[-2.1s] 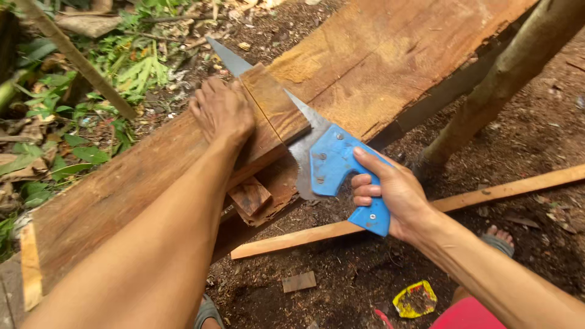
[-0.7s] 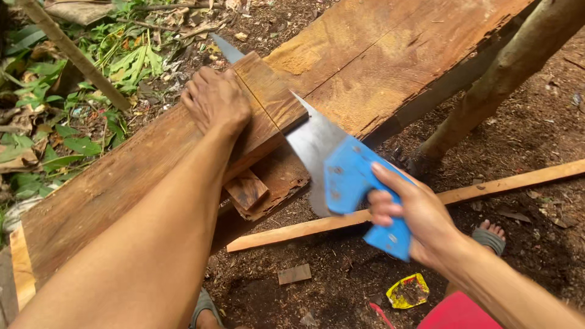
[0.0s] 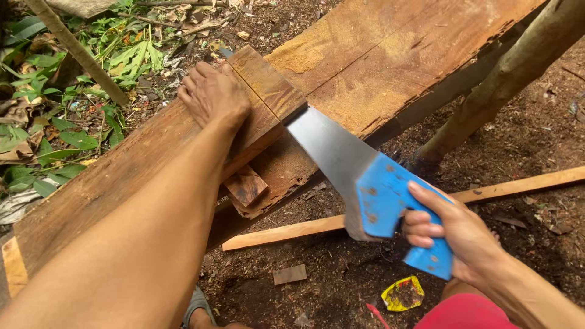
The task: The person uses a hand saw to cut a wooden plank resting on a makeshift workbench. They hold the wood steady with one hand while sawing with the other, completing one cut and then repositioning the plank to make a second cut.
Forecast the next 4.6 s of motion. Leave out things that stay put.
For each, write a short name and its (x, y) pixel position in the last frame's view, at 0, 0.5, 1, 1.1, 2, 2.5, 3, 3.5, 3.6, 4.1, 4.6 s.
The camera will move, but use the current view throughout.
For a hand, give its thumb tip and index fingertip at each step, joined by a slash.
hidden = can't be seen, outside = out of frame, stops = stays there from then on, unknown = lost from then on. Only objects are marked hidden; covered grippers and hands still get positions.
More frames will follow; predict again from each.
hand saw with blue handle: (356, 174) (328, 146) (318, 133) (332, 153) (332, 156) (356, 184) (344, 171) (329, 158) (359, 181) (322, 155) (314, 134)
right hand: (413, 181)/(399, 186) (382, 161)/(376, 166) (370, 151)/(368, 157) (392, 171)/(392, 179) (380, 170)/(381, 181) (408, 197)/(400, 203) (395, 190)/(389, 195) (386, 174)/(389, 185) (416, 198)/(411, 207) (379, 174)/(380, 184) (367, 156)/(372, 164)

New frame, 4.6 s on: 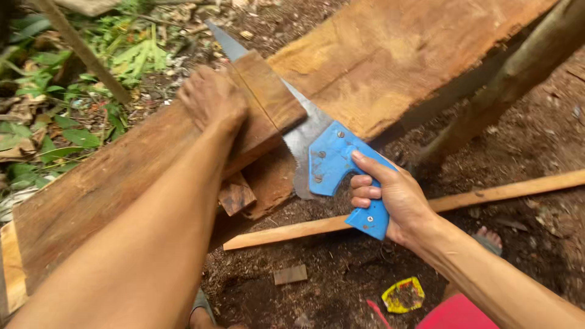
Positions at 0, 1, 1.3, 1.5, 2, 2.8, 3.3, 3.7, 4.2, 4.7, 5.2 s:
hand saw with blue handle: (314, 142) (359, 148) (395, 130) (334, 113) (296, 141) (298, 146) (306, 145) (342, 176) (284, 121) (278, 115) (339, 184)
dark brown wooden plank: (146, 161) (148, 170) (144, 168) (144, 166) (141, 164) (138, 163) (131, 165) (136, 163) (138, 172) (141, 167) (145, 164)
left hand: (225, 70)/(215, 81) (220, 67)/(210, 75) (214, 69)/(207, 76) (213, 71)/(205, 77) (213, 69)/(203, 72) (226, 75)/(202, 63) (271, 129)/(216, 66) (273, 132)/(214, 64) (273, 131)/(213, 60) (270, 140)/(219, 66) (269, 140)/(220, 69)
right hand: (365, 165)/(370, 173) (434, 168)/(427, 175) (459, 164)/(463, 172) (381, 165)/(377, 134) (325, 191)/(329, 145) (330, 194)/(329, 152) (338, 189)/(336, 157) (376, 221)/(375, 183) (319, 159)/(321, 138) (301, 149)/(301, 130) (366, 223)/(367, 182)

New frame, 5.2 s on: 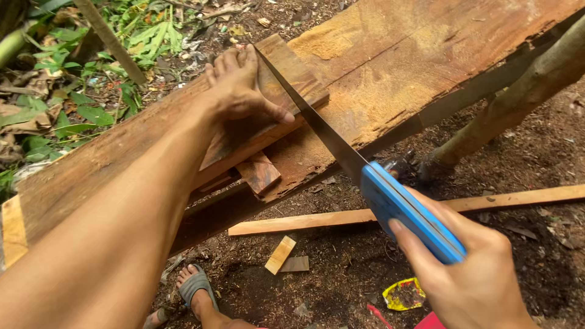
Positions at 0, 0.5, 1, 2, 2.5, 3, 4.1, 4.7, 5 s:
hand saw with blue handle: (364, 175) (307, 130) (305, 101) (364, 160) (357, 158) (326, 126) (413, 100) (365, 79) (360, 89)
dark brown wooden plank: (157, 137) (142, 140) (144, 141) (159, 127) (152, 137) (152, 134) (149, 140) (159, 164) (159, 160)
left hand: (287, 125)/(242, 45) (283, 130)/(244, 43) (288, 115)/(230, 36) (284, 116)/(242, 37) (282, 112)/(234, 37) (280, 112)/(233, 42) (280, 117)/(232, 32) (268, 177)/(225, 96) (187, 208)/(186, 137)
right hand: (389, 218)/(393, 176) (336, 179)/(339, 155) (334, 145)/(338, 116) (388, 209)/(395, 170) (393, 213)/(394, 174) (363, 177)/(364, 151) (449, 169)/(468, 121) (337, 143)/(372, 88) (303, 111)/(335, 99)

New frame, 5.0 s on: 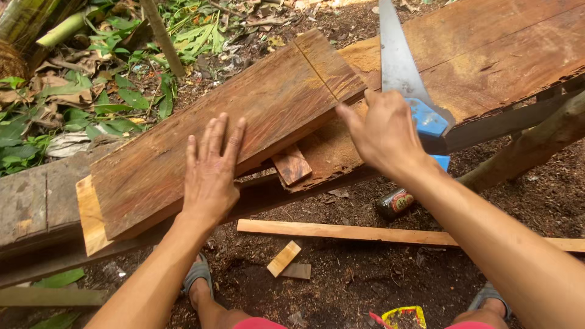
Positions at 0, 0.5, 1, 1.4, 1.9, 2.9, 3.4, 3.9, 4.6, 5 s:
hand saw with blue handle: (407, 91) (407, 91) (407, 91) (407, 91) (407, 91) (409, 89) (414, 100) (439, 102) (408, 122) (401, 126)
dark brown wooden plank: (215, 133) (219, 125) (217, 126) (220, 124) (217, 124) (226, 124) (223, 131) (216, 130) (227, 129) (228, 135)
small reddish wooden block: (291, 164) (281, 154) (351, 114) (341, 127) (327, 134) (338, 145) stops
left hand: (226, 181)/(242, 117) (216, 175)/(228, 112) (210, 173)/(241, 120) (211, 173)/(245, 120) (219, 175)/(244, 119) (258, 167)/(269, 82) (281, 86)/(269, 63) (274, 85)/(263, 62) (297, 85)/(280, 57) (318, 87)/(304, 55)
right hand: (346, 111)/(374, 108) (279, 168)/(306, 145) (338, 125)/(362, 112) (323, 141)/(363, 110) (321, 144)/(354, 110) (380, 120)/(401, 101) (390, 155)/(416, 116) (470, 123)/(476, 107) (466, 140)/(447, 135) (462, 151)/(442, 140)

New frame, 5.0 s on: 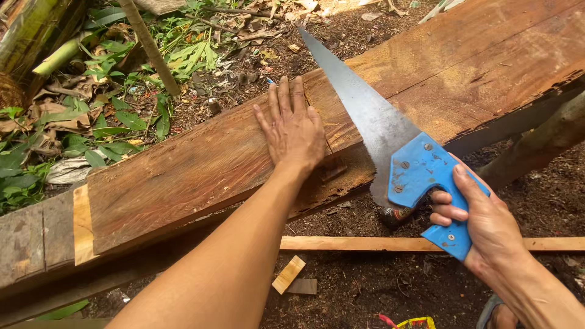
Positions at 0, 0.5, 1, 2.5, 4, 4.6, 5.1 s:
hand saw with blue handle: (397, 148) (402, 157) (405, 165) (379, 175) (389, 195) (373, 169) (384, 186)
left hand: (310, 108)/(294, 77) (309, 106)/(294, 75) (314, 100)/(288, 71) (316, 95)/(282, 69) (314, 100)/(281, 75) (320, 98)/(288, 71) (319, 98)/(286, 74)
right hand: (462, 172)/(440, 159) (459, 184)/(446, 189) (457, 187)/(440, 192) (424, 192)/(414, 169) (426, 213)/(418, 188) (415, 193)/(408, 168) (424, 207)/(415, 182)

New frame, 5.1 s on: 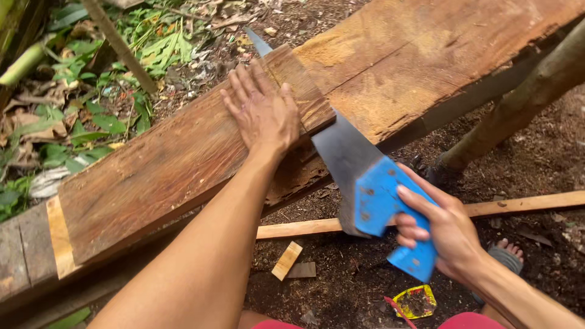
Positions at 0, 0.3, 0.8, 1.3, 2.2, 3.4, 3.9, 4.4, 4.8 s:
hand saw with blue handle: (360, 172) (345, 150) (341, 144) (339, 137) (427, 156) (372, 90) (342, 88) (340, 73) (353, 105)
dark brown wooden plank: (194, 159) (189, 155) (189, 158) (190, 155) (187, 157) (160, 149) (178, 163) stops
left hand: (289, 85)/(252, 61) (285, 84)/(248, 58) (284, 85)/(251, 61) (281, 83)/(249, 56) (273, 81)/(245, 53) (254, 65)/(233, 60) (247, 96)/(223, 73) stops
right hand: (402, 190)/(394, 164) (388, 174)/(382, 149) (388, 171)/(382, 146) (381, 161)/(377, 136) (476, 184)/(459, 166) (392, 137)/(396, 91) (317, 124)/(336, 100) (298, 122)/(327, 117) (342, 173)/(356, 119)

